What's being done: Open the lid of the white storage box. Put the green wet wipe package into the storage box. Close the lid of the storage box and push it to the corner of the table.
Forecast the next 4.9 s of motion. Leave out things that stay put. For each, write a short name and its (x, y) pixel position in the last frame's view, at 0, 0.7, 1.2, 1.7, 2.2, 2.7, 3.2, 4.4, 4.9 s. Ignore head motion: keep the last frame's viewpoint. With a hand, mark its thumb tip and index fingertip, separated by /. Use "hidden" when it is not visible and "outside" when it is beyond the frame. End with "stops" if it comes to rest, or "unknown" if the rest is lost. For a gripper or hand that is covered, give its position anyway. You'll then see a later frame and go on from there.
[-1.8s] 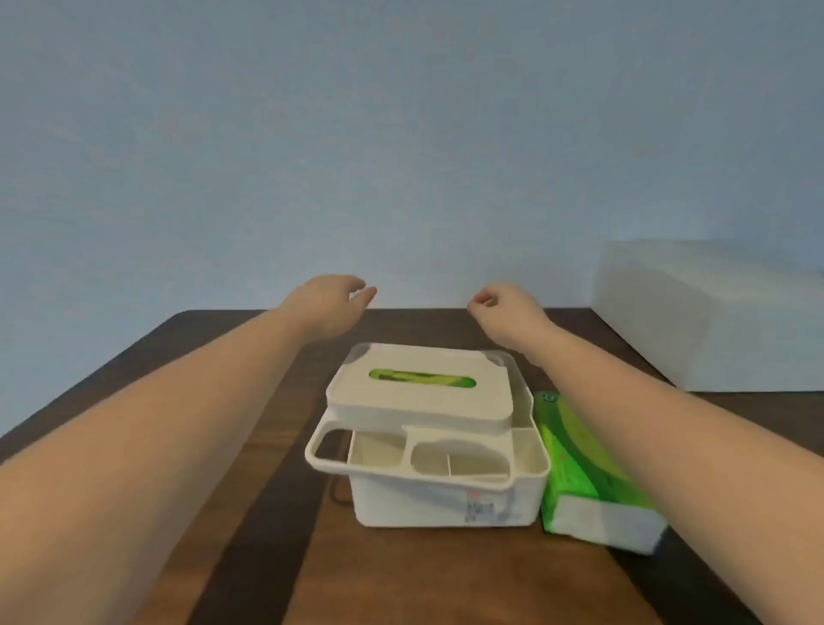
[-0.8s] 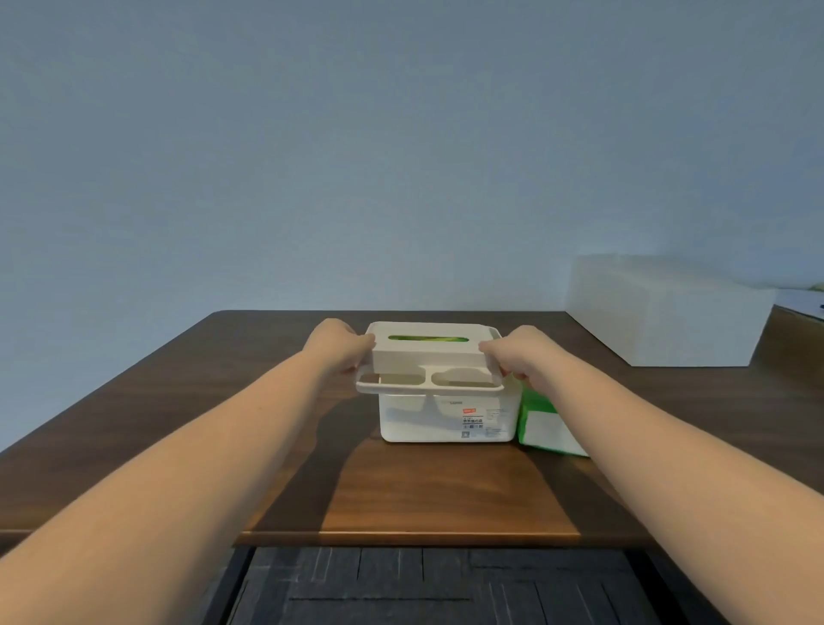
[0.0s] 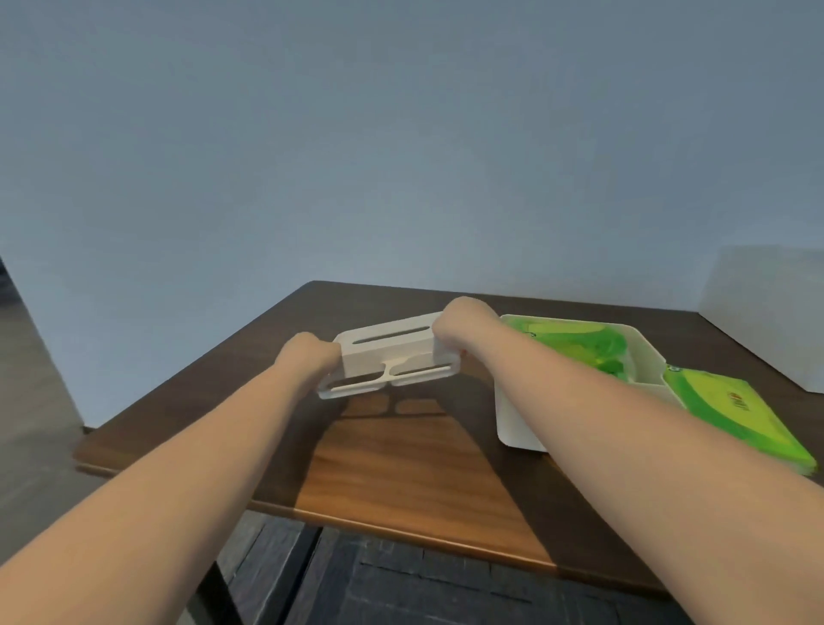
white slotted box lid: (389, 353) (385, 379) (404, 382) (404, 382) (404, 382) (404, 382) (404, 382) (404, 382) (386, 378)
crumpled green wipe package: (575, 348) (575, 348) (575, 348) (580, 350) (592, 289) (528, 283) (490, 316) (483, 322) (483, 322)
full green wipe package: (736, 415) (736, 415) (736, 415) (736, 415) (746, 442) (726, 368) (616, 308) (592, 345) (592, 345)
left hand: (331, 350)/(327, 367) (328, 345)/(320, 368) (401, 311)/(392, 322) (514, 338)/(502, 345) (509, 276)/(506, 288) (455, 274)/(456, 287) (436, 308)/(430, 316) (369, 318)/(372, 327) (335, 359)/(328, 366)
right hand: (449, 337)/(454, 347) (448, 354)/(452, 366) (572, 288)/(571, 310) (679, 345)/(681, 352) (659, 404)/(694, 366) (665, 346)/(687, 304) (588, 314)/(568, 255) (499, 286)/(491, 291) (440, 364)/(444, 372)

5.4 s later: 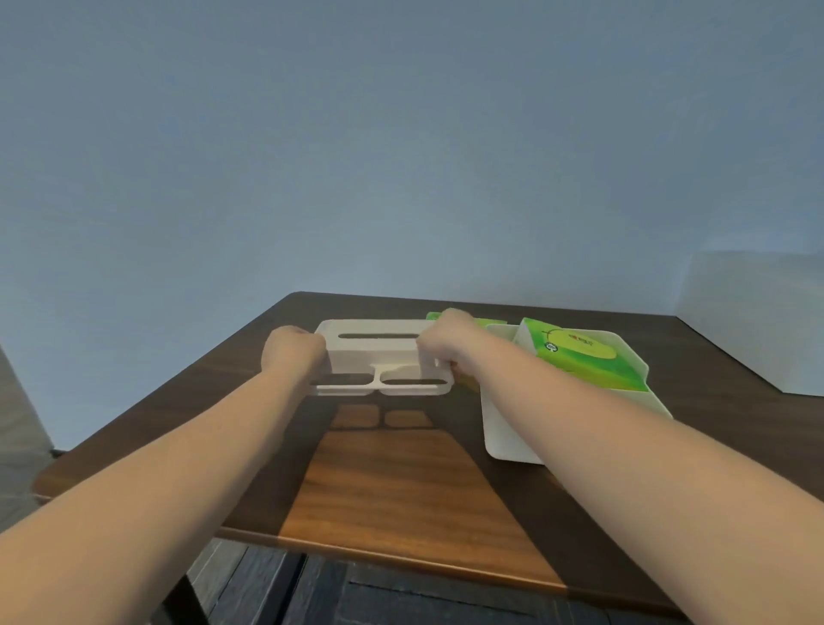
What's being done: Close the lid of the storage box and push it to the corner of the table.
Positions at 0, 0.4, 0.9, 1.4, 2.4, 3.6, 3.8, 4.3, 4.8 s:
white slotted box lid: (380, 356) (482, 316) (560, 361) (556, 367) (547, 365) (551, 363) (551, 363) (575, 354) (663, 319)
white storage box: (570, 402) (570, 402) (570, 402) (570, 402) (570, 402) (570, 419) (572, 420) (602, 405) (682, 354)
full green wipe package: (582, 357) (582, 357) (582, 357) (582, 357) (582, 357) (581, 349) (583, 350) (619, 337) (700, 301)
left hand: (306, 351)/(319, 348) (404, 306)/(410, 303) (498, 334)/(503, 329) (497, 338)/(489, 319) (489, 338)/(486, 317) (494, 384)/(514, 362) (494, 384)/(510, 366) (524, 370)/(539, 365) (628, 317)/(644, 312)
right hand: (430, 350)/(431, 356) (559, 318)/(559, 316) (652, 371)/(645, 365) (643, 369)/(630, 362) (636, 366)/(621, 327) (643, 391)/(613, 373) (645, 392)/(621, 374) (663, 393)/(631, 367) (716, 348)/(701, 335)

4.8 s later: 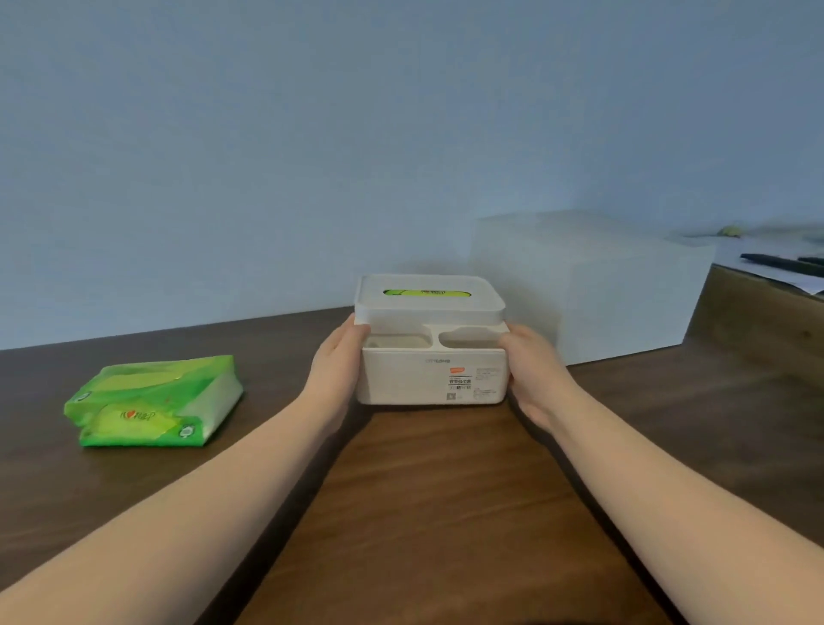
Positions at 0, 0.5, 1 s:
white slotted box lid: (430, 308) (439, 275) (440, 271)
white storage box: (431, 361) (444, 316) (444, 311)
full green wipe package: (427, 294) (434, 264) (436, 261)
left hand: (367, 324)/(389, 312) (391, 291)/(406, 296) (393, 282)/(394, 288)
right hand: (472, 340)/(460, 326) (495, 294)/(478, 293) (500, 282)/(486, 279)

